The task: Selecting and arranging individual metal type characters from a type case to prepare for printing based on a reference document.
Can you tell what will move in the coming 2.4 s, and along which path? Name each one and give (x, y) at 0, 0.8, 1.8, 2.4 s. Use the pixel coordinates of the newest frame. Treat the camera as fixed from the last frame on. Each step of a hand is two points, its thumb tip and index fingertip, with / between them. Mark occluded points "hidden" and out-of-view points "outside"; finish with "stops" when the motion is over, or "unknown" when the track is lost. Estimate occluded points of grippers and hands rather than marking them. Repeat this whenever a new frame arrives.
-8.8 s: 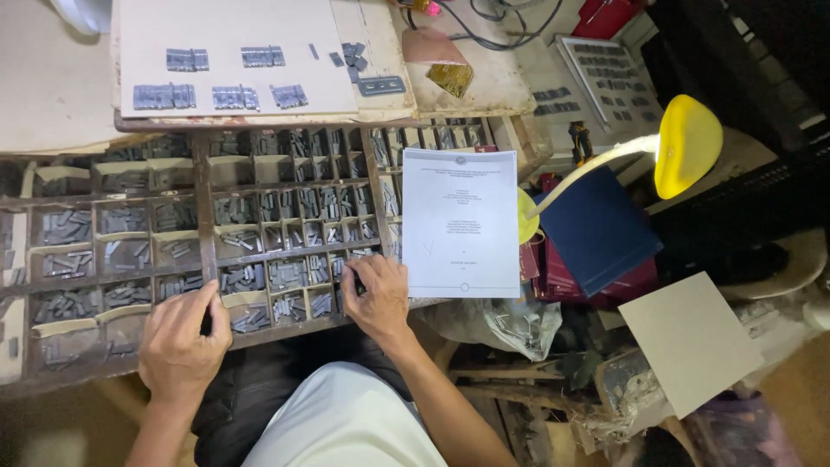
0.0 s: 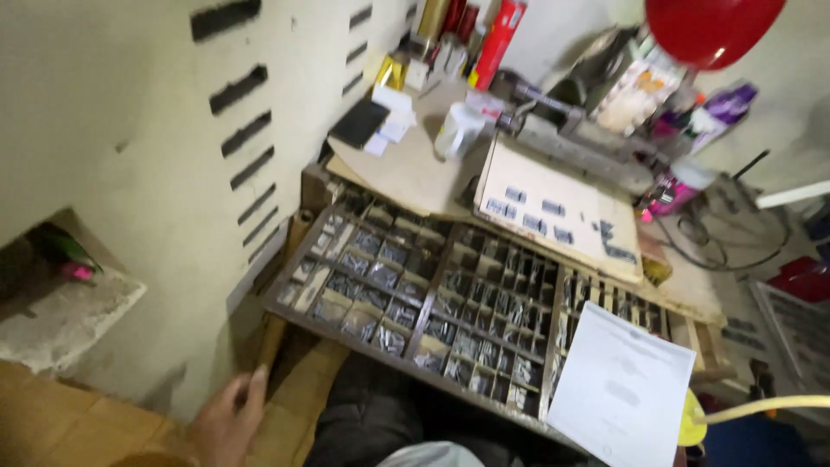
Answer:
white tissue roll: (392, 99) hidden (463, 355) (450, 365)
left hand: (274, 433)/(278, 438) (386, 109)/(394, 105) (458, 359)/(460, 321) (458, 378)/(457, 349)
right hand: (520, 423)/(517, 422) (509, 311)/(505, 319) (459, 377)/(450, 358) (527, 418)/(523, 436)

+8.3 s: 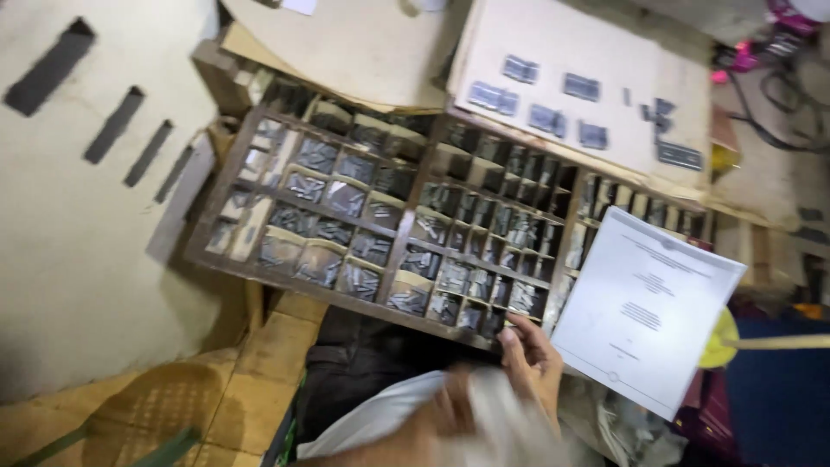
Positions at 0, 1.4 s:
sheet of white tissue: (503, 418) (513, 339)
left hand: (505, 408)/(506, 390) (496, 332)/(505, 312)
right hand: (507, 333)/(507, 318) (538, 356)/(536, 348)

